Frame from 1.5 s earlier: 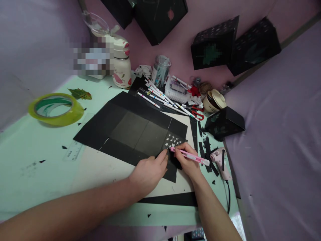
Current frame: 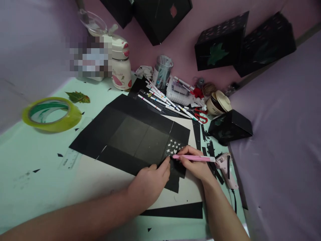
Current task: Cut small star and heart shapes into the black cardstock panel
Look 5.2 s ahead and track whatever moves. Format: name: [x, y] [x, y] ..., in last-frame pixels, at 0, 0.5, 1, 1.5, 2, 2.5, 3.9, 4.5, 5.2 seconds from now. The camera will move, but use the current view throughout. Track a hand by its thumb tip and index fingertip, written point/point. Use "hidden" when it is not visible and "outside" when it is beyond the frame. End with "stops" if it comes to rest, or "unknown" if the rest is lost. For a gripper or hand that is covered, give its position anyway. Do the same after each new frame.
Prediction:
pink pen-style craft knife: [194, 158] [193, 159] [193, 159] [194, 159] [194, 159] [193, 159] [184, 172] [183, 175] [186, 175]
right hand: [180, 157]/[179, 158] [179, 157]/[178, 158] [179, 157]/[178, 158] [179, 157]/[179, 159] [180, 157]/[180, 159] [178, 158]/[178, 159] [174, 159]/[172, 162] [175, 159]/[174, 166] [177, 158]/[176, 165]

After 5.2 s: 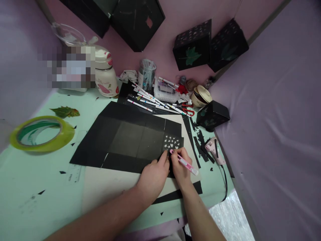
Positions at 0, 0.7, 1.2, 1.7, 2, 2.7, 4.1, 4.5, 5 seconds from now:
pink pen-style craft knife: [184, 162] [183, 162] [184, 161] [184, 160] [185, 159] [180, 171] [185, 163] [184, 166] [184, 166]
right hand: [174, 151]/[174, 156] [174, 152]/[174, 158] [174, 151]/[174, 157] [174, 151]/[175, 157] [175, 151]/[174, 157] [170, 159]/[167, 157] [174, 156]/[172, 154] stops

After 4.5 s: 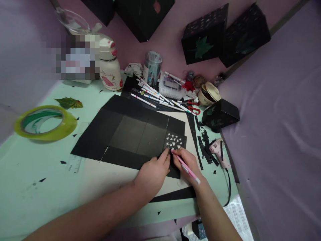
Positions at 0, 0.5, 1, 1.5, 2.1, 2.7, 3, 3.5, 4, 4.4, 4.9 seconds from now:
pink pen-style craft knife: [186, 167] [186, 167] [186, 167] [186, 167] [190, 163] [191, 161] [189, 163] [187, 162] [187, 161] [185, 161] [186, 164]

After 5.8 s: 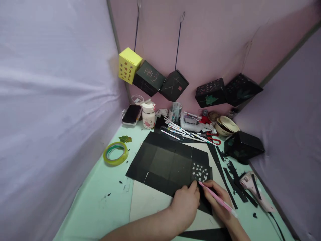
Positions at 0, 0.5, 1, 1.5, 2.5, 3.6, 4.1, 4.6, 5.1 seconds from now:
left hand: [198, 202]/[198, 190] [186, 183]/[185, 173] [135, 115]/[131, 112] [135, 111]/[130, 109] unknown

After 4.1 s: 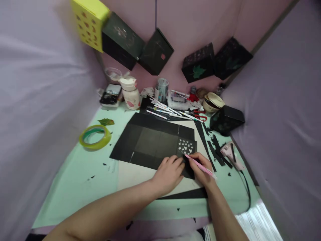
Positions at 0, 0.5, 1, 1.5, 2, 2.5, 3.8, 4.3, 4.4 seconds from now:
pink pen-style craft knife: [201, 167] [201, 167] [200, 166] [200, 165] [200, 165] [200, 166] [200, 165] [208, 164] [202, 163]
right hand: [190, 160]/[189, 160] [190, 161]/[188, 159] [189, 160]/[188, 159] [189, 159]/[187, 157] [189, 158]/[187, 156] [189, 159]/[188, 158] [190, 158]/[187, 157] [196, 156]/[194, 153] [192, 155]/[191, 154]

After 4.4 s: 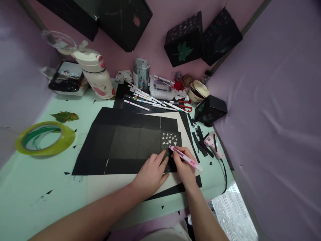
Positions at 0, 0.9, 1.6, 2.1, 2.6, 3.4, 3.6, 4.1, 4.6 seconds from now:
pink pen-style craft knife: [186, 158] [181, 160] [181, 161] [177, 164] [177, 165] [178, 163] [178, 164] [178, 165] [183, 160]
left hand: [167, 173]/[168, 158] [165, 169]/[168, 159] [165, 169]/[167, 160] [165, 169]/[166, 164] [166, 168]/[167, 163] [165, 169]/[166, 165] [165, 169]/[166, 164] [166, 168]/[167, 164] [165, 169]/[168, 158]
right hand: [176, 151]/[175, 149] [172, 152]/[170, 152] [171, 152]/[170, 153] [169, 153]/[168, 153] [169, 154]/[168, 154] [170, 152]/[169, 153] [170, 152]/[169, 153] [169, 153]/[168, 155] [173, 150]/[172, 153]

